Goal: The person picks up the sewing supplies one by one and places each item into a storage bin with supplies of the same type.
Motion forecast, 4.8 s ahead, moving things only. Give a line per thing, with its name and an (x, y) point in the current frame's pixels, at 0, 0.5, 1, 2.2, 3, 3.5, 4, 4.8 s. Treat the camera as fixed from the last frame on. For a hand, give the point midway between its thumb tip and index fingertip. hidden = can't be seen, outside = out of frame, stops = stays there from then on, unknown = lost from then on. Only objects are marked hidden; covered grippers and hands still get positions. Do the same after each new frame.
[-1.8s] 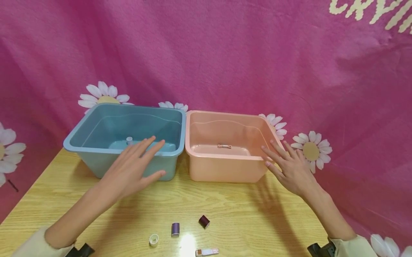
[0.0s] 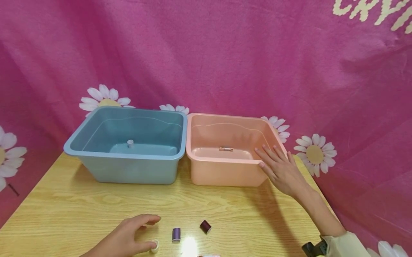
yellow thread spool: (155, 246) (155, 246) (154, 245) (152, 233) (144, 205) (138, 183) (134, 161) (137, 142)
left hand: (164, 227) (166, 235) (164, 239) (162, 230) (152, 204) (145, 183) (141, 161) (144, 145)

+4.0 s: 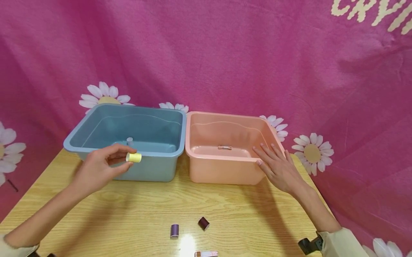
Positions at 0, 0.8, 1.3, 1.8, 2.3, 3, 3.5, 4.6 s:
yellow thread spool: (134, 158) (137, 139) (138, 135) (138, 132) (141, 134) (142, 138) stops
left hand: (141, 158) (143, 142) (145, 137) (144, 134) (146, 135) (146, 139) stops

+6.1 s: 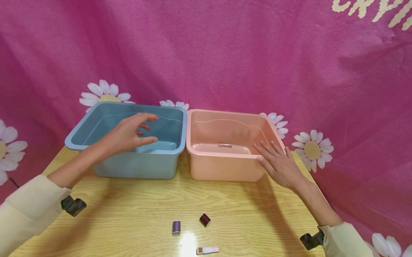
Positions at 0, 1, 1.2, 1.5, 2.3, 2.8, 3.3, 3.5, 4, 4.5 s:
left hand: (162, 131) (169, 169) (171, 177) (174, 186) (184, 210) (185, 218) (185, 223) stops

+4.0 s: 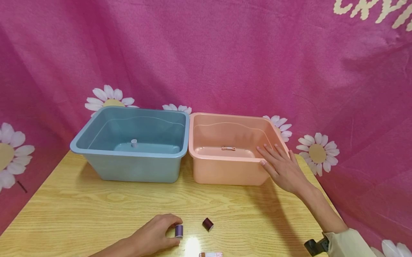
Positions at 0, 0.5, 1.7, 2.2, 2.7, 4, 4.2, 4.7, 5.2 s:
purple thread spool: (179, 231) (179, 231) (175, 211) (169, 198) (163, 187) (157, 164) (157, 160) (152, 149) (148, 141)
left hand: (187, 230) (187, 229) (182, 209) (175, 197) (170, 187) (162, 165) (162, 162) (156, 151) (152, 142)

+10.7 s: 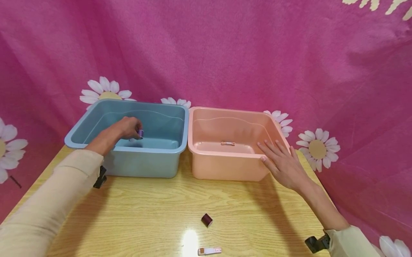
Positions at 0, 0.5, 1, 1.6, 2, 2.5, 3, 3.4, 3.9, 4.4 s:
purple thread spool: (140, 133) (140, 134) (140, 144) (140, 144) (140, 144) (140, 144) (140, 144) (140, 144) (140, 144) hidden
left hand: (147, 135) (146, 136) (144, 134) (145, 134) (146, 134) (148, 129) (152, 122) (155, 121) (164, 126) (178, 141)

